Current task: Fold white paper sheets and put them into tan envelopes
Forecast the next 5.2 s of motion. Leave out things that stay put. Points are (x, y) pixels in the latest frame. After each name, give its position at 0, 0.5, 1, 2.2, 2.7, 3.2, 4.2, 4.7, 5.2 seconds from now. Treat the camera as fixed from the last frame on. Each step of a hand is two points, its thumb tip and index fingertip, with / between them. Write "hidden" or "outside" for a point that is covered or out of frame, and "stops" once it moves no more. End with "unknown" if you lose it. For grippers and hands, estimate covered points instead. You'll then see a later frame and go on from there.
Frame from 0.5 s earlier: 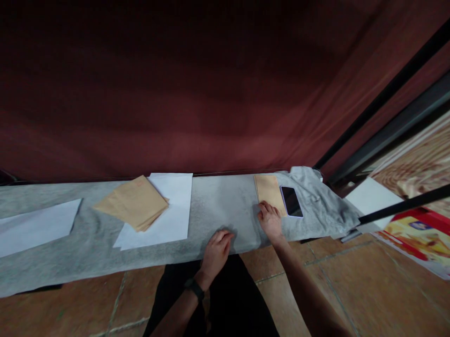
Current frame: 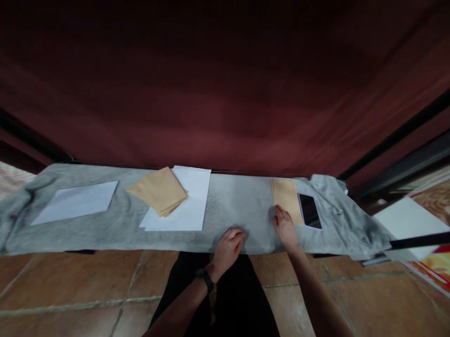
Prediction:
white paper sheet: (189, 200) (186, 200) (187, 201) (236, 208) stops
left hand: (240, 241)/(248, 239) (204, 222)/(199, 213) (197, 218)/(197, 216) (243, 236)/(242, 222) (231, 220)/(230, 205) (226, 216)/(223, 204) (223, 193)/(220, 184) (216, 205)/(217, 194) (228, 209)/(227, 198)
right hand: (276, 218)/(273, 208) (258, 231)/(255, 219) (258, 231)/(255, 219) (259, 217)/(259, 208) (236, 221)/(237, 208) (251, 215)/(256, 205) (247, 189)/(253, 182) (245, 192)/(250, 185) (239, 214)/(241, 203)

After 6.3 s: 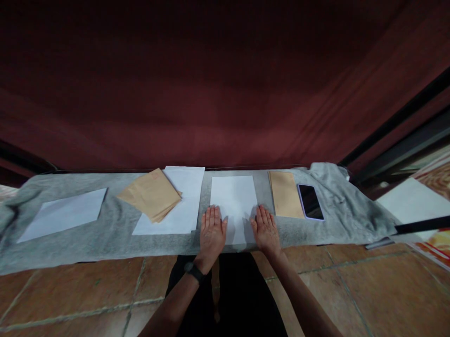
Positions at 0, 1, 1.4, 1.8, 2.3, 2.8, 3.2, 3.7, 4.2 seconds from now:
left hand: (224, 222)/(218, 208) (227, 189)/(221, 180) (223, 186)/(217, 179) (241, 190)/(239, 182) (220, 194)/(215, 185) (237, 225)/(237, 211) (234, 228)/(235, 213) (228, 235)/(224, 219) (223, 236)/(220, 221)
right hand: (252, 221)/(257, 209) (244, 187)/(248, 179) (245, 186)/(251, 178) (246, 186)/(250, 178) (245, 186)/(251, 178) (246, 187)/(251, 178) (237, 227)/(238, 213) (252, 233)/(256, 218) (257, 235)/(258, 219)

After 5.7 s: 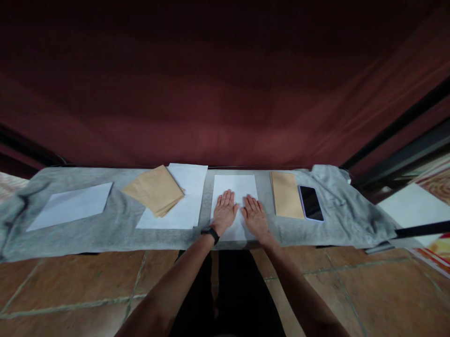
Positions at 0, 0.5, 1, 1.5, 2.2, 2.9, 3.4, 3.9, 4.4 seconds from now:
left hand: (236, 205)/(233, 194) (223, 195)/(219, 186) (220, 243)/(221, 226) (216, 244)/(224, 229) (216, 236)/(223, 234) (212, 225)/(214, 224) (211, 211)/(212, 204) (211, 210)/(208, 197) (212, 209)/(213, 198)
right hand: (243, 209)/(244, 199) (250, 200)/(253, 190) (258, 225)/(256, 212) (258, 237)/(255, 223) (259, 243)/(255, 228) (260, 222)/(256, 221) (257, 205)/(254, 205) (256, 206)/(255, 202) (254, 206)/(254, 200)

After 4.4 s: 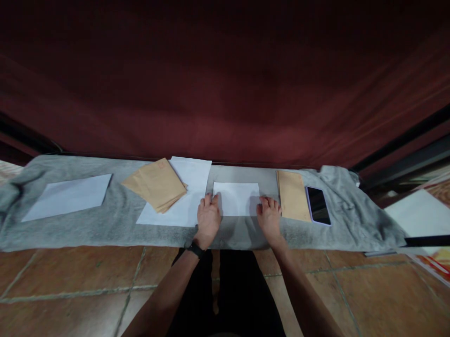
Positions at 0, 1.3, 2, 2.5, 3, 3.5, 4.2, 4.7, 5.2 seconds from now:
left hand: (216, 207)/(218, 195) (228, 198)/(222, 186) (229, 198)/(223, 186) (249, 198)/(245, 187) (237, 196)/(230, 185) (229, 198)/(222, 187) (230, 199)/(224, 187) (232, 200)/(228, 189) (240, 205)/(237, 192)
right hand: (260, 206)/(259, 199) (250, 196)/(255, 186) (239, 207)/(243, 195) (249, 210)/(249, 196) (245, 207)/(249, 195) (241, 201)/(244, 191) (244, 198)/(248, 187) (252, 203)/(258, 191) (253, 203)/(258, 191)

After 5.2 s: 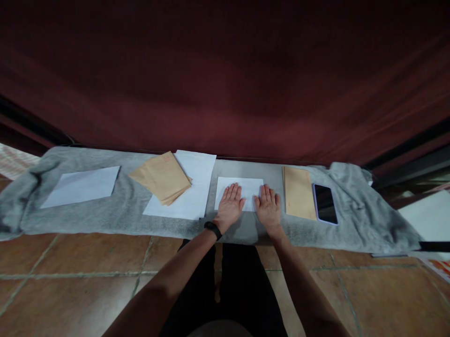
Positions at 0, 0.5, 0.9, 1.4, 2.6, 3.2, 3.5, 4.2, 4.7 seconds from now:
left hand: (243, 200)/(240, 188) (241, 197)/(236, 185) (231, 207)/(226, 193) (230, 207)/(225, 193) (231, 207)/(224, 194) (231, 207)/(225, 194) (231, 208)/(226, 194) (239, 193)/(240, 182) (236, 186)/(230, 175)
right hand: (256, 199)/(263, 187) (256, 198)/(262, 187) (257, 198)/(262, 187) (257, 198)/(263, 187) (257, 198)/(263, 188) (257, 199)/(263, 188) (257, 199)/(262, 188) (244, 192)/(239, 184) (248, 189)/(251, 179)

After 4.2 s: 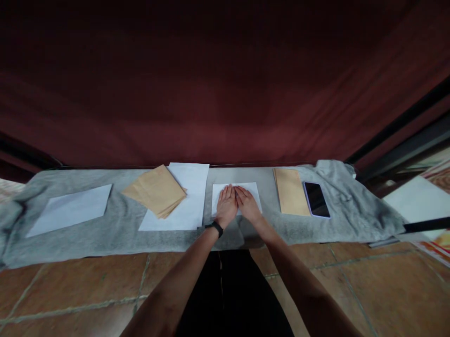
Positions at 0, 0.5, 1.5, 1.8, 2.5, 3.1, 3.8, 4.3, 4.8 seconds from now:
left hand: (235, 198)/(234, 188) (231, 192)/(224, 182) (231, 198)/(225, 187) (227, 200)/(220, 190) (235, 219)/(233, 205) (229, 221)/(222, 208) (231, 219)/(226, 205) (221, 212)/(214, 201) (225, 207)/(223, 198)
right hand: (239, 197)/(234, 189) (243, 194)/(245, 183) (244, 196)/(249, 186) (253, 197)/(257, 187) (238, 216)/(239, 203) (255, 215)/(258, 202) (249, 216)/(252, 203) (251, 217)/(255, 203) (239, 222)/(239, 205)

